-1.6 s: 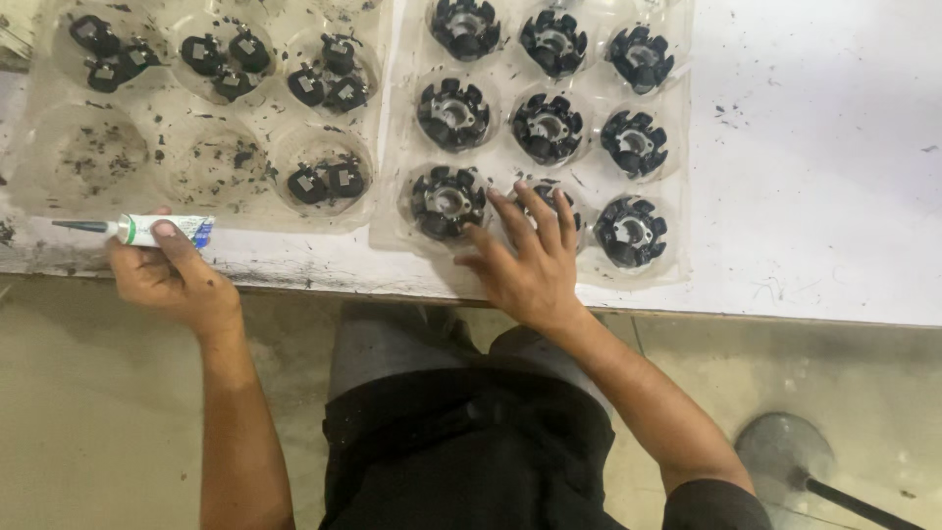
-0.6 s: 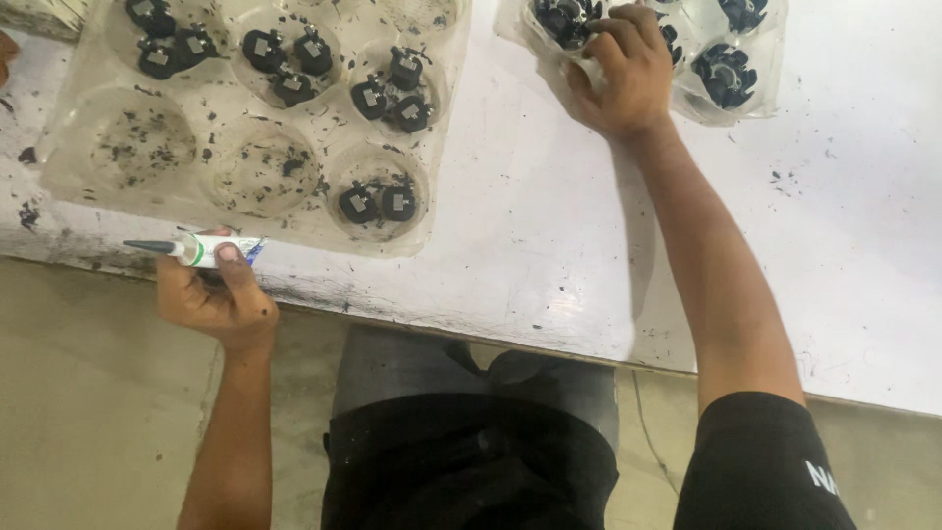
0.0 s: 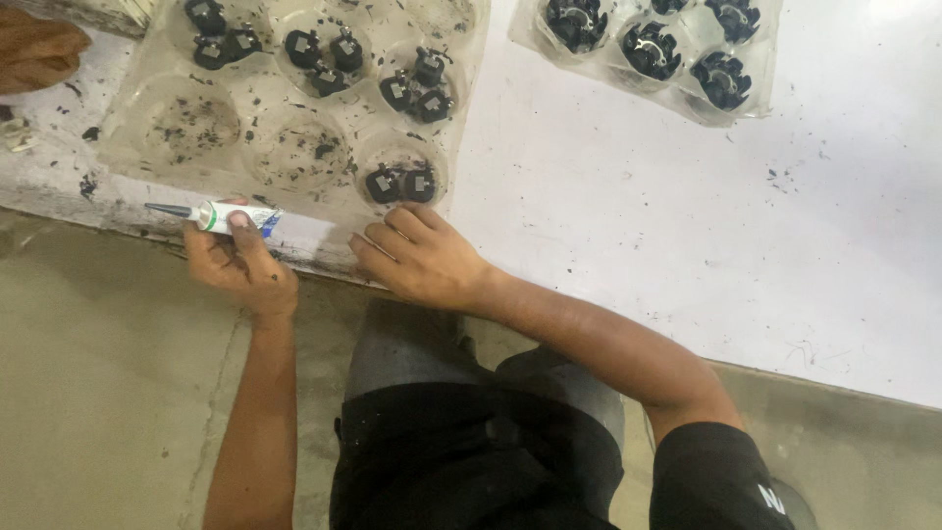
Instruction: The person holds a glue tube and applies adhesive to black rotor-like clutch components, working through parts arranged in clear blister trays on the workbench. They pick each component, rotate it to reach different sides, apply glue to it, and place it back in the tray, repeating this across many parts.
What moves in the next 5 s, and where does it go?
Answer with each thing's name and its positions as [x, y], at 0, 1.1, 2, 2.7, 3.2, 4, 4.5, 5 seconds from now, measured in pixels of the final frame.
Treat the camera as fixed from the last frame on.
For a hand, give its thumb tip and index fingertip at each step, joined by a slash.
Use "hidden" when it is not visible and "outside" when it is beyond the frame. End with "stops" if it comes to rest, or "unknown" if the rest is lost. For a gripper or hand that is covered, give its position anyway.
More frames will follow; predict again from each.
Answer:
white glue tube with nozzle: [227, 218] [119, 241] [208, 125] [196, 89] outside [509, 196] [694, 225] [754, 204]
clear tray of small black parts: [302, 96] [401, 99] [429, 131] [438, 182] [465, 199] [675, 265] [827, 282] [871, 276]
left hand: [239, 214]/[239, 207] [94, 244]/[115, 221] [182, 107]/[214, 107] [169, 51]/[195, 77] outside [517, 170]/[505, 205] [709, 216]/[683, 245] [770, 188]/[740, 220]
right hand: [365, 268]/[357, 240] [453, 246]/[439, 228] [632, 291]/[612, 275] [639, 277]/[654, 286] [698, 264]/[714, 261] [934, 272]/outside outside outside

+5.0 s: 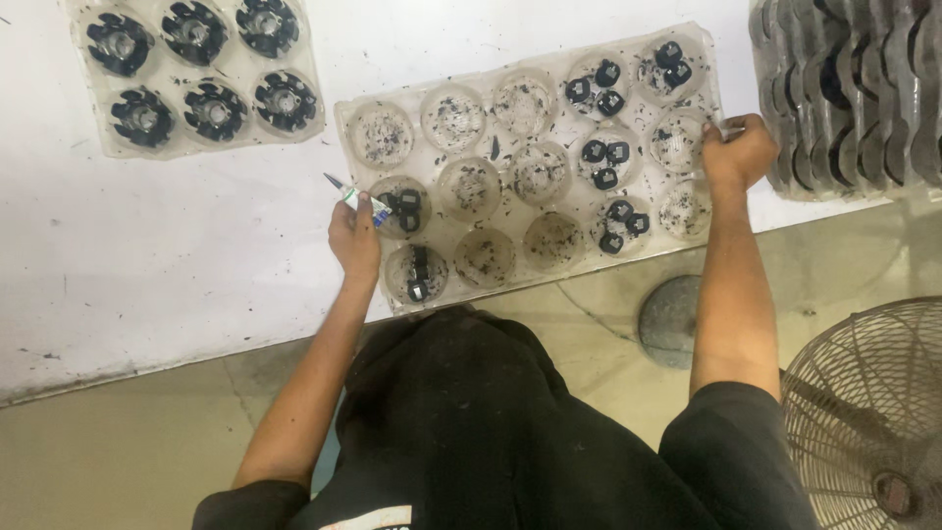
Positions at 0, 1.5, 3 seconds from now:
white glue tube with nozzle: [362, 202] [287, 185] [315, 195]
clear tray of small black parts: [536, 172] [532, 164] [473, 121]
left hand: [363, 188]/[362, 215] [289, 165]/[296, 193] [316, 180]/[324, 182]
right hand: [707, 117]/[730, 118] [673, 231]/[695, 235] [487, 272]/[482, 272]

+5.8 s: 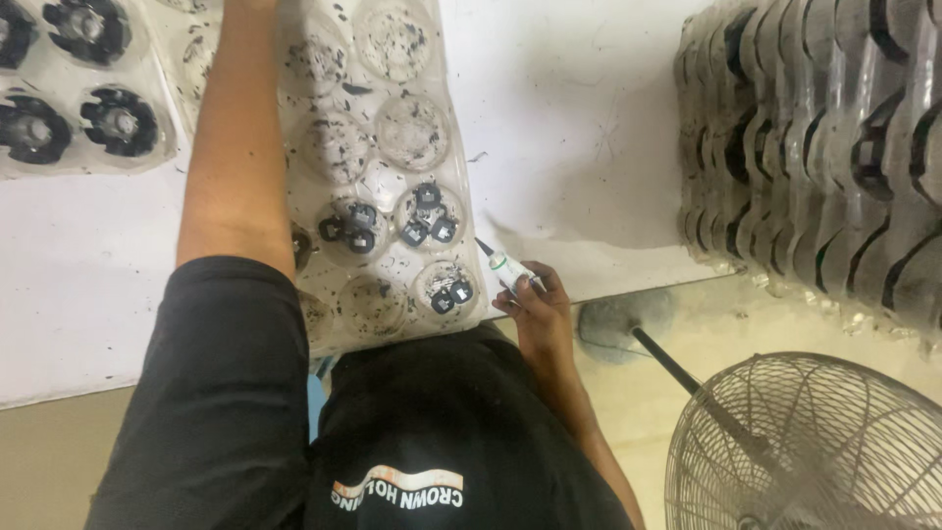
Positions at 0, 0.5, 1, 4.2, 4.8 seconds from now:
white glue tube with nozzle: [511, 271] [506, 280] [500, 274] [484, 288] [421, 315]
bunch of small black parts: hidden hidden [306, 129] [360, 310] [360, 310]
small black part with metal tab: hidden hidden hidden [220, 110] [335, 304]
right hand: [524, 280]/[523, 266] [518, 287]/[519, 273] [513, 286]/[515, 270] [493, 303]/[497, 287] [432, 337]/[443, 309]

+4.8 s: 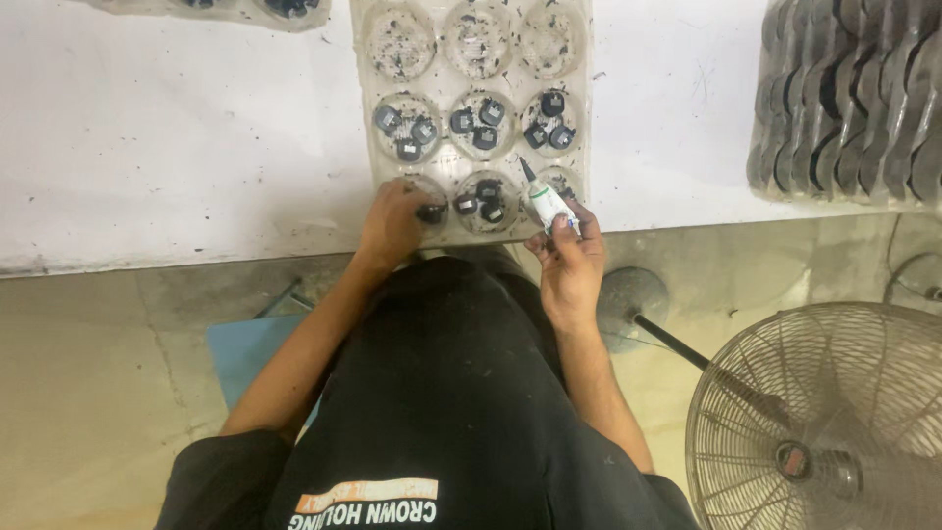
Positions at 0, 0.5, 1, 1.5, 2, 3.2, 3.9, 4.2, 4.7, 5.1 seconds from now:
white glue tube with nozzle: [549, 205] [517, 238] [533, 258] [532, 321] [534, 324] [549, 324] [539, 311] [537, 318] [587, 299] [575, 301]
small black part with metal tab: [430, 212] [381, 228] [364, 276] [356, 331] [350, 341] [400, 311] [398, 326] [387, 330] [389, 153] [428, 188]
left hand: [418, 217]/[429, 200] [408, 224]/[397, 195] [427, 247]/[409, 181] [431, 287]/[418, 220] [426, 294]/[423, 233] [453, 291]/[459, 234] [431, 302]/[473, 250] [402, 294]/[473, 257] [399, 163]/[394, 129] [412, 179]/[426, 179]
right hand: [563, 222]/[568, 202] [533, 257]/[543, 238] [554, 291]/[579, 260] [535, 338]/[577, 352] [545, 330]/[581, 358] [557, 342]/[603, 362] [550, 323]/[595, 349] [551, 328]/[589, 348] [595, 318]/[642, 331] [586, 321]/[628, 330]

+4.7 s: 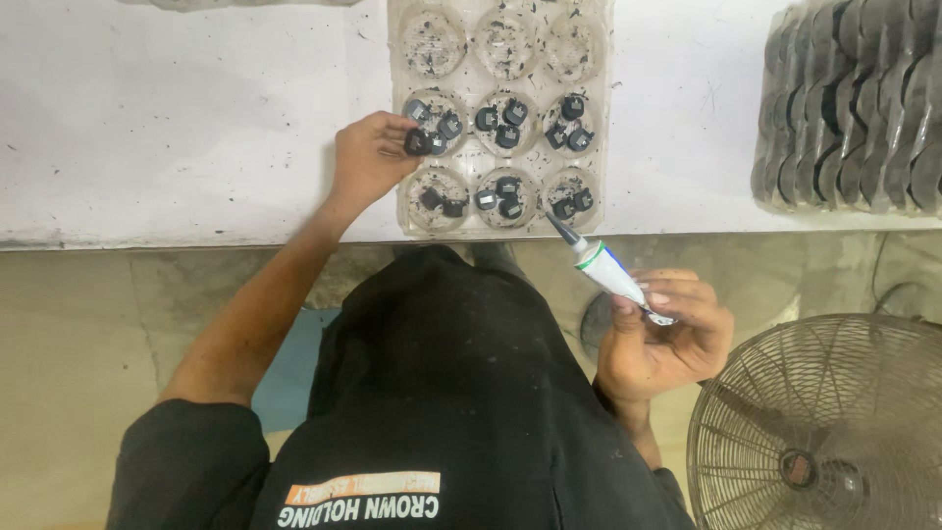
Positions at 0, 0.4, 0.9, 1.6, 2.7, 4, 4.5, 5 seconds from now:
white glue tube with nozzle: [609, 272] [597, 276] [591, 253] [572, 239] [561, 262] [571, 260] [562, 253] [592, 252]
small black part with metal tab: [419, 141] [446, 182] stops
small black part with metal tab: [430, 199] [430, 199] [430, 199] [430, 206] [456, 200] [497, 221] [487, 218] [428, 206]
left hand: [421, 158]/[418, 126] [428, 177]/[441, 179] [422, 182]/[438, 179] [432, 222]/[425, 202] [468, 225]/[463, 163] [485, 246]/[499, 198] [470, 234]/[502, 202] [435, 217]/[424, 194]
right hand: [617, 289]/[661, 302] [607, 295]/[646, 303] [601, 272]/[644, 278] [582, 259]/[629, 259] [583, 267]/[625, 291] [587, 271]/[631, 297] [582, 264]/[617, 285] [602, 271]/[647, 287]

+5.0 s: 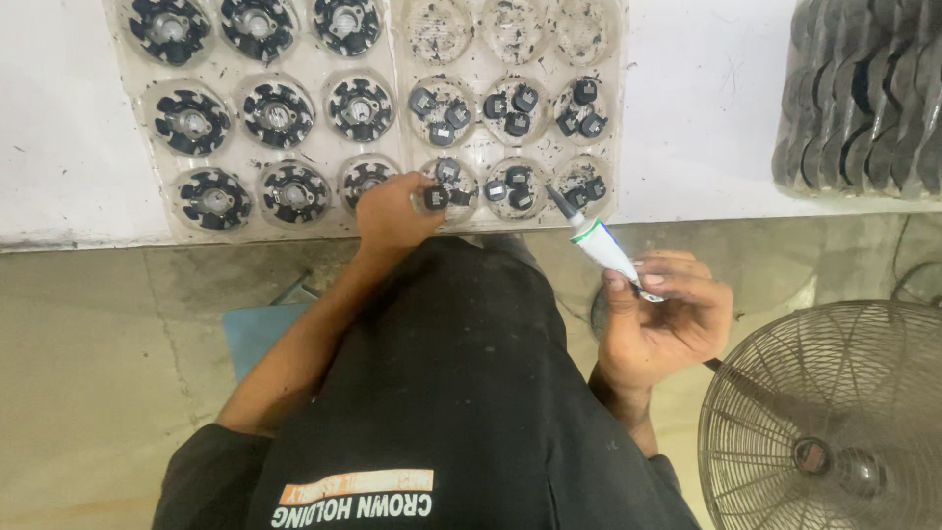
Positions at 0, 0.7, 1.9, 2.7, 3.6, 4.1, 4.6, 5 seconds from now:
white glue tube with nozzle: [603, 249] [580, 180] [61, 126] outside outside outside outside outside
left hand: [442, 207]/[430, 183] [436, 196]/[416, 171] outside outside outside outside outside outside
right hand: [613, 268]/[660, 285] [600, 195]/[642, 192] [85, 135]/[77, 104] outside outside outside outside outside

